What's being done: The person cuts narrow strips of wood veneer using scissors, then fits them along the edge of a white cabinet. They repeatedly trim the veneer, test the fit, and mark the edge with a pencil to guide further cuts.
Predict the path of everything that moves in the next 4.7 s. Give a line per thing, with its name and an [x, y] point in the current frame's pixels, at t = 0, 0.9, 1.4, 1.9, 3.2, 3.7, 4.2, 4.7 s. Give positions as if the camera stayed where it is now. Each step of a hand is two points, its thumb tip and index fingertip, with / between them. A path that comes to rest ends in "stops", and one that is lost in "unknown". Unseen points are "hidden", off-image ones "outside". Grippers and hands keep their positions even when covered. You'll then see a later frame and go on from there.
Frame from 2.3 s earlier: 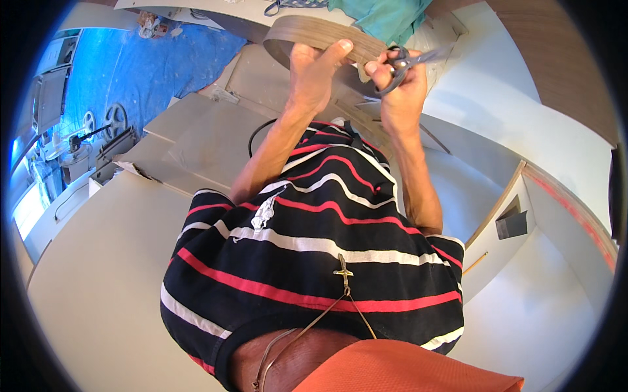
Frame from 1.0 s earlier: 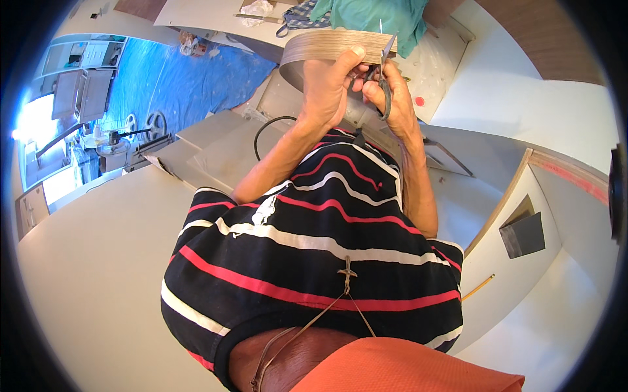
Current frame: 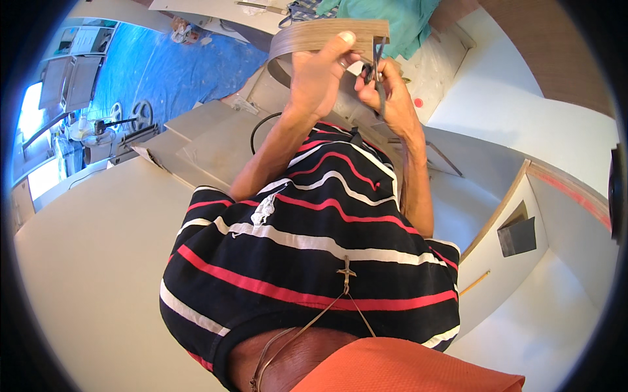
long wood-grain veneer strip: [309, 35] [282, 43] [295, 41] [288, 31] [305, 39] [281, 30] [419, 98] [535, 182]
black-handled scissors: [376, 73] [414, 66] [390, 76] [398, 60] [379, 88] [384, 85] [510, 254] [468, 312]
left hand: [346, 38]/[344, 28] [317, 44]/[318, 34] [335, 40]/[335, 34] [327, 34]/[328, 26] [340, 63]/[340, 54] [328, 44]/[325, 29] [424, 108]/[436, 100] [548, 222]/[551, 210]
right hand: [358, 89]/[367, 82] [371, 73]/[396, 52] [364, 53]/[397, 56] [372, 80]/[389, 65] [371, 112]/[395, 98] [370, 91]/[380, 80] [497, 238]/[502, 251] [460, 307]/[461, 318]

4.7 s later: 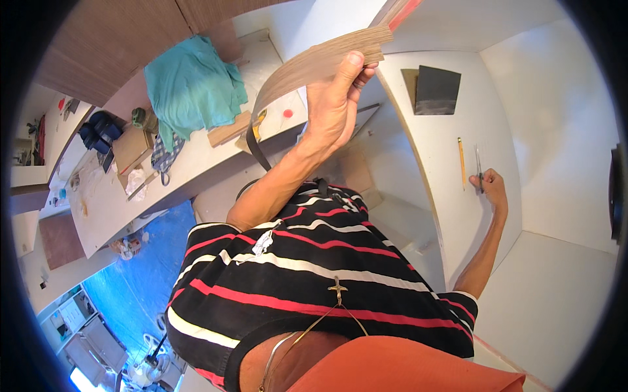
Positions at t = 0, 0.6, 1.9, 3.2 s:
long wood-grain veneer strip: [306, 67] [345, 12] hidden outside
left hand: [357, 58]/[355, 48] outside unknown
right hand: [471, 177]/[484, 181] [441, 12]/[436, 6] unknown

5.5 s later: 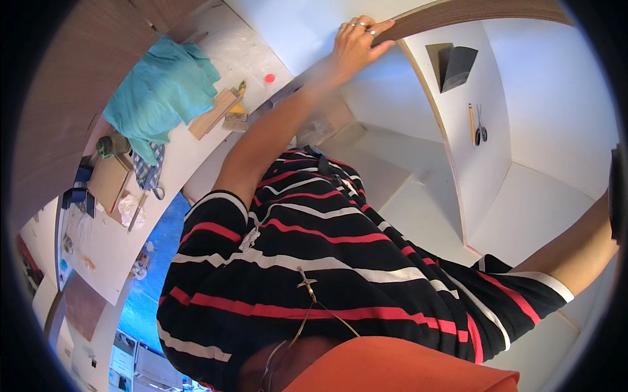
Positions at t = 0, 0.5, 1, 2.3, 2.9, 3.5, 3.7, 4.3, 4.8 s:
long wood-grain veneer strip: [432, 16] [434, 10] outside hidden hidden [501, 99] [488, 125] [414, 102] [394, 95]
black-handled scissors: [481, 127] [481, 127] [481, 127] [481, 127] [481, 127] [481, 127] [481, 127] [481, 127] [495, 140]
left hand: [389, 42]/[390, 27] [390, 41]/[387, 29] [384, 41]/[385, 25] [381, 41]/[380, 27] [388, 46]/[388, 35] [511, 140]/[509, 94] [491, 144]/[491, 127] [439, 116]/[439, 111] [427, 111]/[427, 101]

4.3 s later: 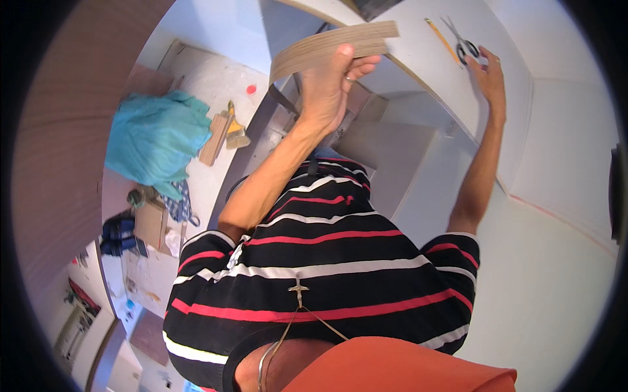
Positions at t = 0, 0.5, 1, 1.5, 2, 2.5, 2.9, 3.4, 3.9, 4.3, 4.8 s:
long wood-grain veneer strip: [312, 51] [282, 59] [248, 57] [240, 71] [248, 73] [250, 77] [247, 79] [247, 76] [254, 76] stops
black-handled scissors: [461, 43] [489, 52] [354, 86] [329, 91] [327, 93] [329, 96] [328, 97] [329, 93] [337, 90] stops
left hand: [348, 48]/[356, 43] [326, 51]/[330, 41] [295, 45]/[286, 30] [275, 60]/[259, 53] [282, 63]/[266, 58] [287, 66]/[267, 61] [286, 68]/[266, 63] [292, 65]/[271, 60] [297, 66]/[281, 61] stops
right hand: [468, 55]/[478, 46] [487, 54]/[486, 54] [341, 115]/[350, 94] [316, 112]/[326, 88] [311, 112]/[330, 89] [312, 115]/[331, 95] [310, 117]/[330, 102] [313, 113]/[335, 102] [321, 113]/[341, 100] stops

